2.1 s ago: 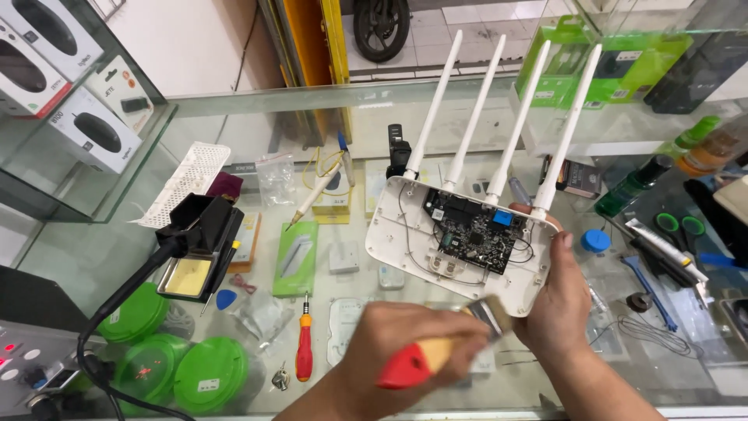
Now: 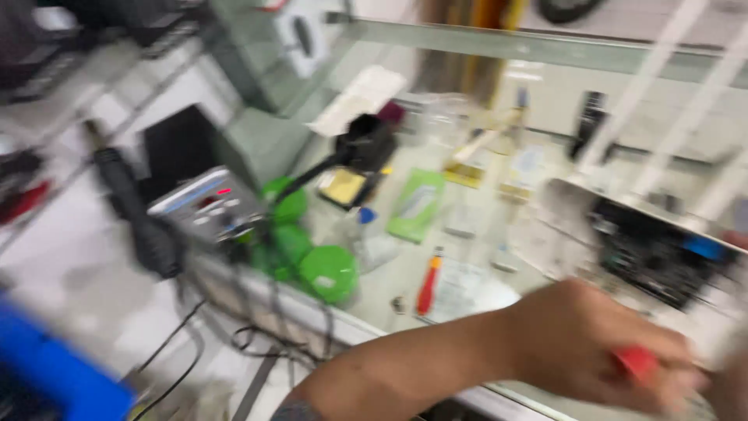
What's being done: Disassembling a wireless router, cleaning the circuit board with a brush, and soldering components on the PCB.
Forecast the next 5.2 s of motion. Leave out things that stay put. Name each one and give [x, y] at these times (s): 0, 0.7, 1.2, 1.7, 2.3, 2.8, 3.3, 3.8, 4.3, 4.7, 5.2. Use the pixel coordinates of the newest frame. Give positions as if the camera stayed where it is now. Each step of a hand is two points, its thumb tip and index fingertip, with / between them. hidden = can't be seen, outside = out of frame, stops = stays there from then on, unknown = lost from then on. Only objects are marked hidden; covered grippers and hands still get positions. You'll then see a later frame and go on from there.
opened white router with four antennas: hidden [659, 256] [657, 259] outside outside outside outside outside outside outside outside
paintbrush with red-tipped wooden handle: [649, 367] [654, 356] [636, 392] outside [497, 402] outside outside outside outside outside outside
left hand: [687, 346]/[695, 344] [711, 371]/[712, 372] [707, 408]/[690, 418] outside outside/[556, 405] outside outside outside outside outside outside

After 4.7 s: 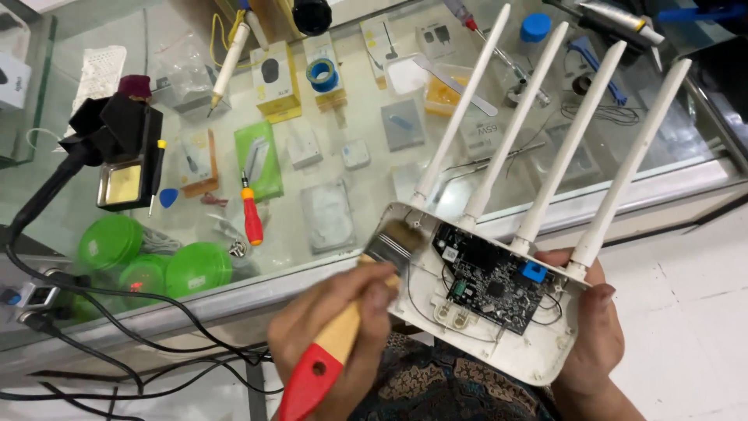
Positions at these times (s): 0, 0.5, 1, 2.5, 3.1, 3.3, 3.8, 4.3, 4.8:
opened white router with four antennas: [485, 284] [484, 265] [363, 222] [344, 219] stops
paintbrush with red-tipped wooden handle: [353, 316] [299, 324] [197, 266] [210, 205] stops
white test probe pen with yellow wire: [230, 66] [230, 66] [230, 66] [230, 66] [230, 66] [230, 66] [230, 66] [230, 66] [269, 65]
blue-tipped clear test probe pen: [254, 23] [254, 23] [254, 23] [254, 23] [254, 23] [254, 23] [254, 23] [254, 23] outside
left hand: [380, 292]/[392, 277] [311, 292]/[338, 293] [199, 264]/[188, 247] [252, 276]/[257, 254] [242, 256]/[218, 231] [255, 263]/[222, 230] [236, 257]/[212, 233] [234, 262]/[214, 237] [227, 268]/[202, 242]
right hand: [609, 284]/[543, 259] [606, 264]/[546, 242] [414, 174]/[408, 177] [523, 176]/[511, 166] [624, 102]/[616, 87] [670, 67]/[661, 50] [456, 134]/[448, 115] [231, 16]/outside [264, 43]/[274, 40]

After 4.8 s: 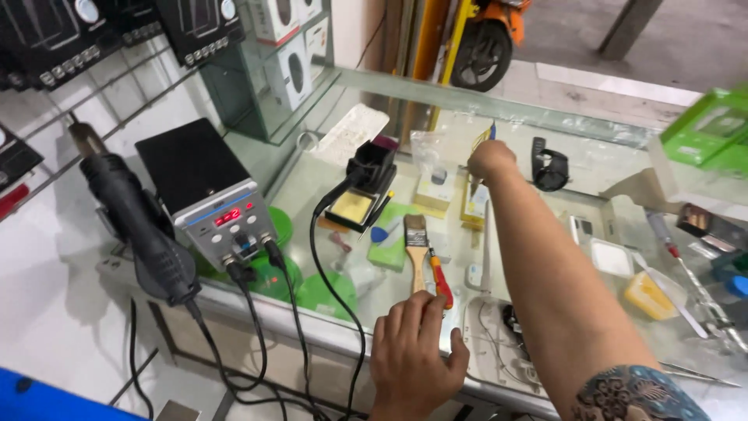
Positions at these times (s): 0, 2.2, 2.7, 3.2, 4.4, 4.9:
white test probe pen with yellow wire: [476, 184] [435, 354] [460, 342] [502, 409] [490, 380] [489, 377]
blue-tipped clear test probe pen: [492, 133] hidden hidden outside [649, 396] [645, 394]
left hand: [455, 332]/[445, 299] [445, 337]/[446, 325] [459, 296]/[450, 274] [516, 396]/[511, 377] [492, 385]/[511, 356] [491, 384]/[505, 359]

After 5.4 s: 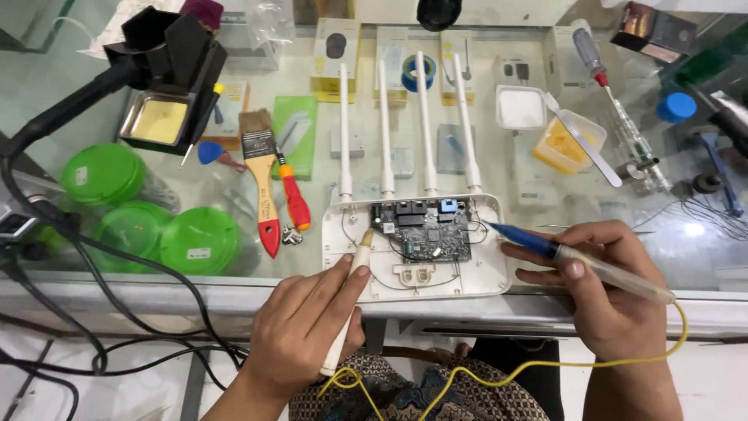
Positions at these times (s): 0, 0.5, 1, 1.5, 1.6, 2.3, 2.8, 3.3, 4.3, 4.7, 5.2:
white test probe pen with yellow wire: [348, 302] [349, 301] [350, 299] [351, 298] [351, 297] [351, 297] [350, 297] [350, 297] [344, 296] [311, 277] [292, 253]
blue-tipped clear test probe pen: [579, 261] [585, 283] [553, 284] [560, 271] [557, 272] [548, 270] [549, 271] [549, 271] [546, 266] [548, 267] [553, 275]
left hand: [355, 304]/[365, 272] [354, 299]/[366, 268] [357, 300]/[367, 268] [355, 298]/[370, 267] [356, 301]/[368, 267] [356, 299]/[368, 269] [356, 298]/[368, 267] [356, 298]/[368, 267] [349, 293]/[358, 267] [324, 288]/[336, 245] [312, 245]/[321, 230]
right hand: [564, 255]/[563, 245] [549, 276]/[551, 253] [520, 283]/[504, 251] [524, 263]/[510, 238] [522, 263]/[508, 240] [515, 263]/[502, 242] [516, 263]/[503, 239] [515, 264]/[501, 241] [523, 264]/[506, 237] [516, 260]/[503, 238] [515, 263]/[506, 237]

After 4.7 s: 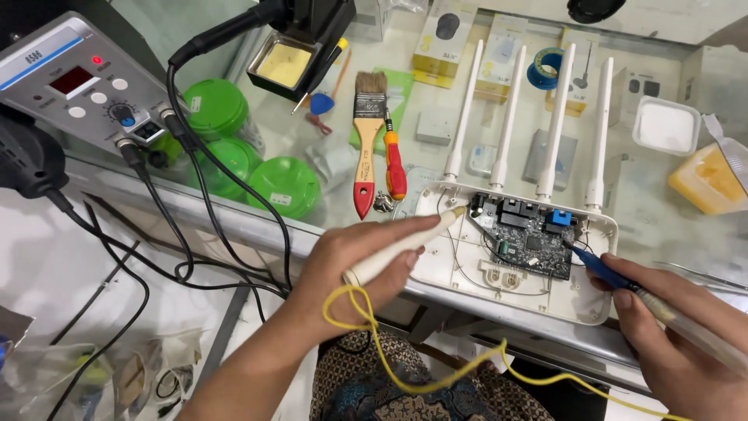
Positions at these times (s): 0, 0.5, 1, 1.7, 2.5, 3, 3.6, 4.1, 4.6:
white test probe pen with yellow wire: [403, 247] [382, 219] [378, 178] [408, 198] [409, 277] [421, 226] [450, 214] stops
blue-tipped clear test probe pen: [659, 309] [666, 318] [670, 319] [673, 320] [669, 315] [664, 311] [667, 309] [663, 308] [662, 311]
left hand: [414, 261]/[434, 222] [406, 217]/[415, 204] [401, 157]/[418, 187] [418, 183]/[425, 195] [406, 278]/[411, 272] [420, 241]/[407, 226] [444, 228]/[441, 202] [435, 232]/[441, 206] [436, 230]/[440, 204]

